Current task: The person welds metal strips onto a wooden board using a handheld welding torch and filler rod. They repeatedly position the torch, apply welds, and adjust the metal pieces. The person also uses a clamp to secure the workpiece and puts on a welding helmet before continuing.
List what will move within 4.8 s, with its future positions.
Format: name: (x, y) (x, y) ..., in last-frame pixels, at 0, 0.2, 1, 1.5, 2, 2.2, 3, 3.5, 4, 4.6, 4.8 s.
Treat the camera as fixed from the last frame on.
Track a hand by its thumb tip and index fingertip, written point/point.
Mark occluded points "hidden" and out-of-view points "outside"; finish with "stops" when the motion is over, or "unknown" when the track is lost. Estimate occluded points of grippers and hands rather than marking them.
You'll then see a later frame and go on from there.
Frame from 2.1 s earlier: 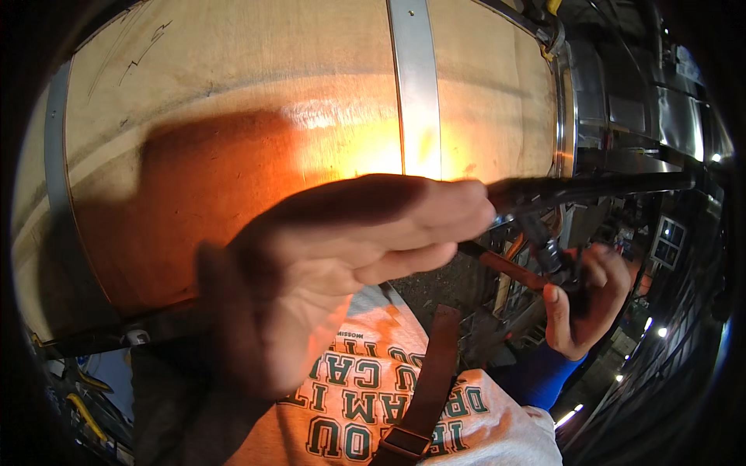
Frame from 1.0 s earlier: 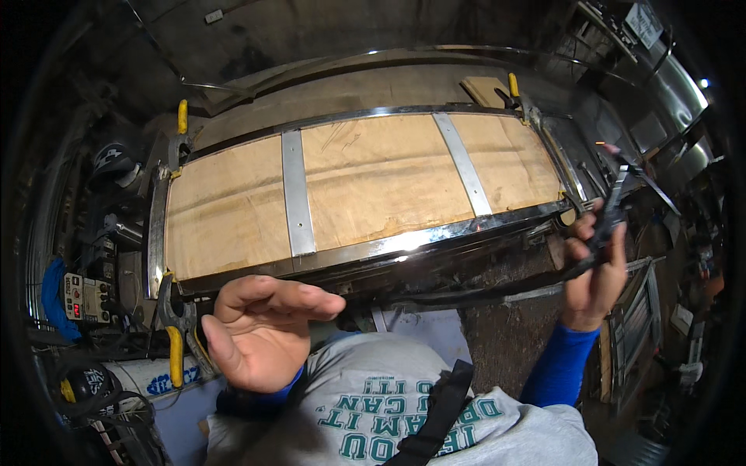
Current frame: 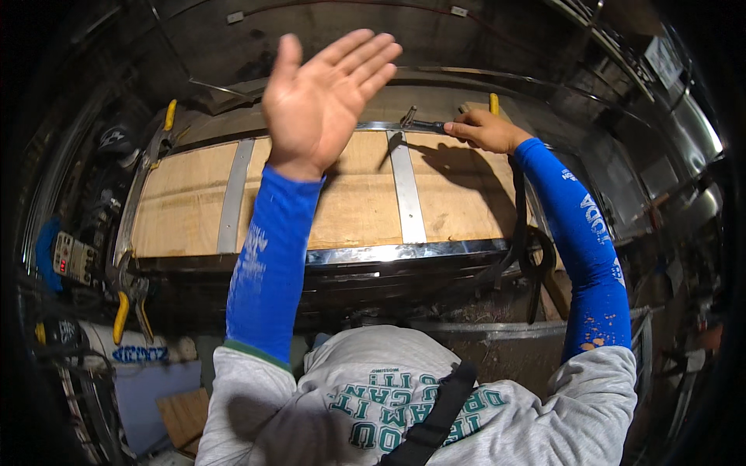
black welding torch: (436, 127) (424, 131) (440, 133) (447, 131) (429, 133) (430, 135) (435, 142) (443, 135) (446, 135) (434, 137) (439, 142)
left hand: (279, 38)/(369, 34) (333, 34)/(419, 61) (359, 61)/(439, 106) (359, 64)/(444, 102) (318, 54)/(422, 74) (356, 59)/(446, 105) (350, 48)/(445, 91) unknown
right hand: (441, 126)/(456, 136) (431, 131)/(444, 144) (437, 136)/(445, 143) (439, 139)/(445, 142) (437, 138)/(445, 144) (440, 138)/(447, 141) (438, 149)/(446, 146) (453, 122)/(462, 156) (450, 128)/(460, 154) (441, 139)/(448, 152) (442, 139)/(448, 152)

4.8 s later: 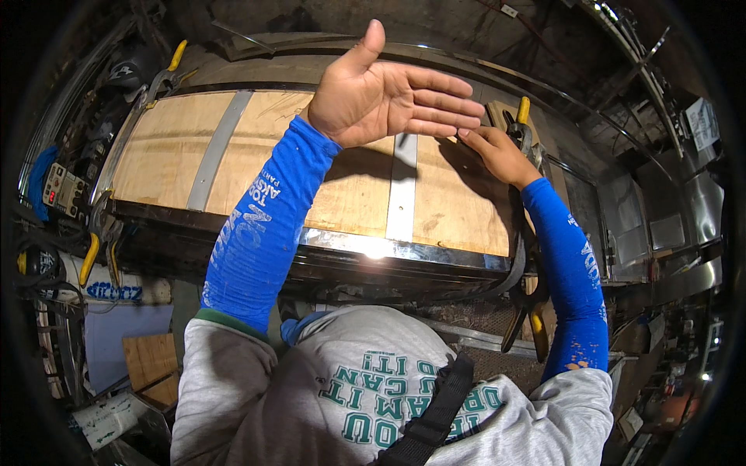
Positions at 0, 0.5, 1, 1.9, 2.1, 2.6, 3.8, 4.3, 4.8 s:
left hand: (368, 21)/(466, 88) (363, 22)/(464, 76) (310, 11)/(425, 32) (344, 17)/(452, 63) (300, 2)/(425, 19) (398, 41)/(470, 122) (371, 26)/(459, 89) (320, 11)/(434, 48) (390, 36)/(461, 110)

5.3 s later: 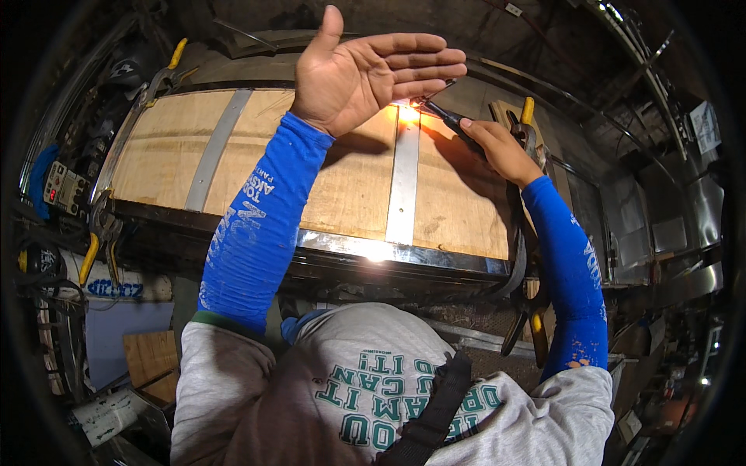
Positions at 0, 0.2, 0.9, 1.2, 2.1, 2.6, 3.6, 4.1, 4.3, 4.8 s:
black welding torch: (452, 121) (449, 123) (464, 139) (450, 123) (448, 123) hidden hidden (448, 121) (445, 123) (471, 150)
left hand: (324, 9)/(443, 47) (325, 8)/(443, 47) (377, 24)/(468, 103) (329, 9)/(447, 59) (325, 12)/(439, 52) (394, 36)/(466, 110) (389, 35)/(465, 111) (340, 14)/(448, 63) (334, 11)/(443, 59) (398, 42)/(467, 115)

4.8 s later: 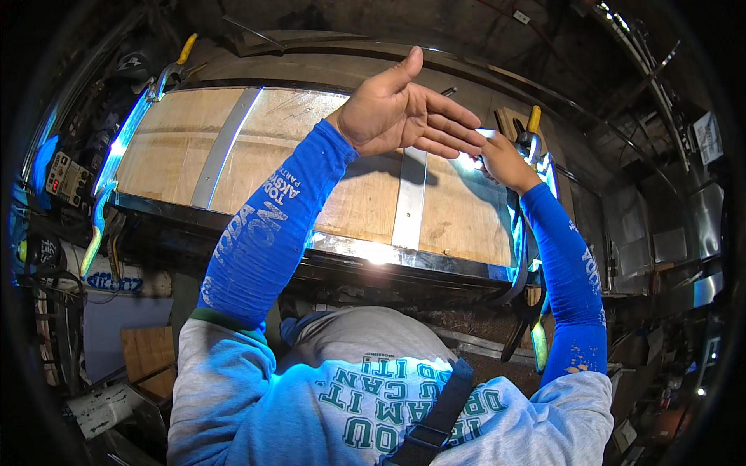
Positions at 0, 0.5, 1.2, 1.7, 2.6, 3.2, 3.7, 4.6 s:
black welding torch: (478, 157) (454, 130) (467, 140) (452, 129) (451, 125) (470, 134) (465, 115) (290, 97)
left hand: (413, 47)/(477, 123) (352, 14)/(456, 68) (389, 32)/(472, 104) (367, 20)/(458, 79) (340, 12)/(444, 55) (411, 44)/(468, 123) outside (148, 33)/(199, 28)
right hand: (469, 132)/(466, 152) (465, 128)/(462, 153) (465, 129)/(462, 151) (460, 128)/(460, 153) (460, 126)/(462, 152) (461, 132)/(461, 153) (471, 110)/(482, 148) (289, 94)/(308, 125)

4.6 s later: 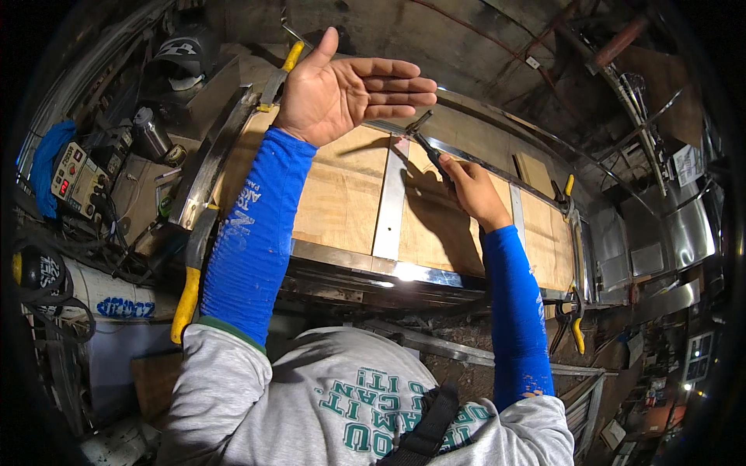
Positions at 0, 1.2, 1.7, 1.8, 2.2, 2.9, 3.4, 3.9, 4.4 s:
black welding torch: (434, 155) (445, 179) (436, 162) (442, 170) (433, 158) (440, 163) (438, 163) (449, 175) (442, 162)
left hand: (324, 27)/(415, 69) (386, 63)/(458, 130) (367, 52)/(447, 106) (382, 58)/(452, 123) (333, 37)/(421, 72) (368, 48)/(442, 108) (368, 48)/(443, 106) (384, 60)/(447, 132) (334, 38)/(420, 84)

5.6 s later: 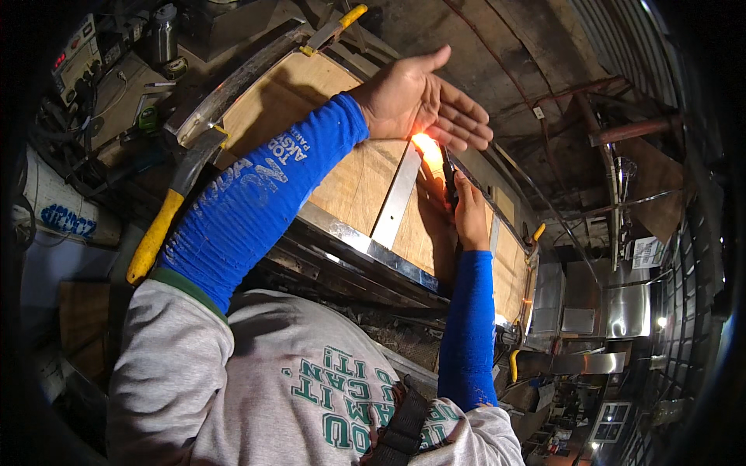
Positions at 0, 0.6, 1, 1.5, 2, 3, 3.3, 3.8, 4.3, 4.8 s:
black welding torch: (449, 175) (486, 214) (475, 241) (474, 251) (476, 246) (483, 236) (486, 252) (485, 246) (468, 241) (521, 405)
yellow-handled spring clamp: (336, 29) (336, 29) (336, 29) (337, 29) (318, 13) (175, 73) (213, 58) (213, 58) hidden hidden
yellow-handled spring clamp: (176, 196) (176, 196) (176, 196) (176, 196) (176, 196) (176, 196) (176, 196) (171, 235) (99, 146) hidden
left hand: (446, 49)/(484, 122) (395, 21)/(397, 28) outside (359, 33)/(340, 42) (359, 0)/(341, 2) (182, 80)/(160, 65) (193, 48)/(189, 77) (165, 313)/(174, 271) (102, 159)/(105, 161) unknown
right hand: (459, 171)/(447, 193) (472, 232)/(469, 230) (456, 261)/(464, 244) (454, 265)/(461, 252) (459, 260)/(464, 246) (470, 254)/(472, 238) (475, 267)/(477, 252) (471, 262)/(475, 246) (449, 256)/(459, 241) (518, 387)/(506, 393)

